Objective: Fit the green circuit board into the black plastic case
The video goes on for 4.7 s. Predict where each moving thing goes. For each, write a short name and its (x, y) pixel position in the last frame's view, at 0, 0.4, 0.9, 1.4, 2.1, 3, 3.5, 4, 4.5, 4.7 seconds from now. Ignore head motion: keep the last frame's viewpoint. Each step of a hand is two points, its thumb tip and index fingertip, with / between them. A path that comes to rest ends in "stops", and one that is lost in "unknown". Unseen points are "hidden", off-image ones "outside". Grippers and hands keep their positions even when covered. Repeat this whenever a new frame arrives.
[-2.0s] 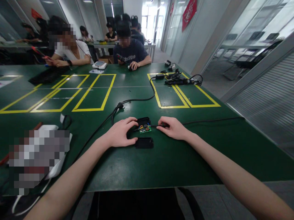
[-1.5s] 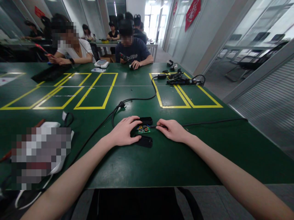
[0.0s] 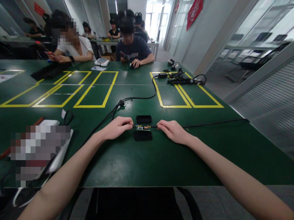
left hand: (133, 126)/(129, 130) (133, 131)/(128, 135) (136, 134)/(131, 137) (136, 132)/(132, 134) (135, 132)/(131, 135) (134, 130)/(132, 133) (136, 131)/(134, 134) (137, 130)/(136, 134) stops
right hand: (157, 126)/(157, 130) (156, 129)/(156, 134) (157, 129)/(157, 132) (157, 128)/(157, 131) (155, 126)/(155, 128) (156, 130)/(157, 132) stops

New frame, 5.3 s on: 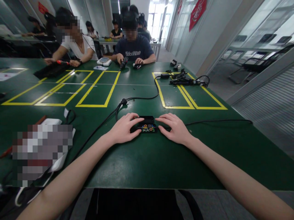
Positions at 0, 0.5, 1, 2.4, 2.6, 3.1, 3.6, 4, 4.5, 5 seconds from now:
black plastic case base: (148, 130) (148, 130) (148, 130) (150, 133) (149, 133) (151, 133) (151, 134) stops
black plastic case lid: (147, 120) (147, 121) (149, 126) (149, 129) (149, 129) (151, 128) (152, 130) stops
left hand: (140, 131)/(144, 121) (142, 135)/(146, 127) (142, 135)/(151, 122) (143, 136)/(147, 127) (143, 136)/(147, 128) (145, 135)/(148, 126) (144, 135)/(148, 128) (145, 136)/(148, 131) (145, 137)/(145, 134) (148, 138)/(149, 128)
right hand: (158, 127)/(153, 121) (156, 125)/(153, 126) (157, 127)/(155, 125) (158, 136)/(154, 130) (158, 136)/(154, 131) (156, 136)/(154, 129) (155, 136)/(153, 130) (155, 137)/(152, 132) (154, 137)/(152, 134) (160, 133)/(151, 129)

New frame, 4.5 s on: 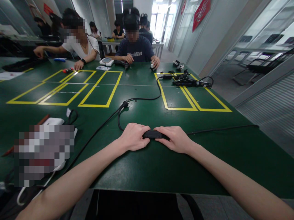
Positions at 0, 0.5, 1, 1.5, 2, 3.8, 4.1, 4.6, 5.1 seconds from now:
black plastic case base: (153, 137) (153, 137) (157, 142) (157, 141) (157, 140) (214, 111) (218, 111) (213, 112) (213, 112)
black plastic case lid: (153, 133) (153, 132) (157, 138) (157, 137) (157, 136) (213, 109) (217, 105) (216, 107) hidden
left hand: (146, 138)/(147, 135) (149, 139)/(151, 129) (148, 139)/(150, 137) (148, 135)/(150, 134) (147, 136)/(151, 132) (144, 131)/(145, 129) stops
right hand: (155, 138)/(153, 135) (162, 134)/(152, 130) (153, 144)/(151, 137) (155, 141)/(152, 134) (154, 142)/(152, 134) (210, 110)/(215, 110) (221, 108)/(221, 108) unknown

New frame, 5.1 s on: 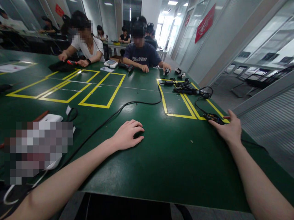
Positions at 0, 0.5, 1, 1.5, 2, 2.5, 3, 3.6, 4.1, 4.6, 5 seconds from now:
green circuit board with black cables: (213, 118) (213, 119) (211, 119) (209, 119) (214, 119) (219, 119) (215, 120) (205, 122) (154, 141) (149, 144) (149, 145)
black plastic case base: (213, 120) (213, 120) (210, 120) (208, 120) (207, 120) (207, 121) (207, 121) (197, 122) (156, 150) (151, 152) (151, 152)
left hand: (143, 137)/(144, 133) (143, 137)/(144, 134) (143, 137)/(144, 133) (142, 137)/(144, 134) (142, 137)/(144, 134) (143, 137)/(144, 133) (142, 137)/(144, 133) (142, 137)/(144, 133) (148, 146)/(149, 133) (146, 150)/(145, 142) (146, 151)/(144, 144)
right hand: (209, 119)/(225, 111) (208, 121)/(211, 119) (207, 122)/(209, 117) (206, 123)/(210, 119) unknown

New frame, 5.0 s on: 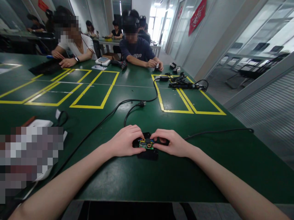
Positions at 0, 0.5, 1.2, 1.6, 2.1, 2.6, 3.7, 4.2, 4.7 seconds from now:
green circuit board with black cables: (147, 144) (147, 144) (147, 143) (146, 138) (145, 138) (145, 137) (146, 146) (146, 140) (147, 140)
black plastic case base: (148, 155) (148, 155) (148, 155) (148, 155) (148, 155) (146, 147) (146, 149) (147, 143) (147, 143)
black plastic case lid: (145, 136) (145, 136) (145, 136) (145, 129) stops
left hand: (144, 150)/(142, 143) (144, 151)/(142, 143) (144, 149)/(143, 142) (142, 147)/(145, 135) (144, 145)/(145, 130) (141, 140)/(144, 133) (139, 146)/(134, 146) (139, 141)/(136, 141) (138, 140)/(132, 143)
right hand: (153, 145)/(151, 142) (152, 146)/(151, 142) (153, 146)/(152, 141) (153, 139)/(161, 143) (152, 138)/(157, 140) (152, 138)/(158, 140) (156, 142)/(160, 146) (157, 138)/(157, 140) (156, 139)/(156, 140)

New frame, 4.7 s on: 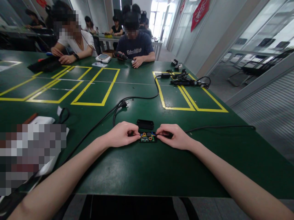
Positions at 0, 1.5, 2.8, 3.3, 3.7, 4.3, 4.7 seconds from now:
black plastic case lid: (145, 124) (145, 124) (148, 128) (148, 129) (149, 129) (149, 136) (149, 136)
left hand: (140, 137)/(133, 140) (141, 137)/(136, 139) (140, 130)/(140, 125) (140, 131)/(141, 126) (134, 129)/(141, 127) (135, 126)/(141, 129) (140, 133)/(143, 135)
right hand: (157, 136)/(157, 137) (157, 141)/(159, 140) (156, 129)/(155, 127) (156, 130)/(155, 126) (158, 131)/(154, 127) (160, 127)/(151, 128) (155, 135)/(150, 134)

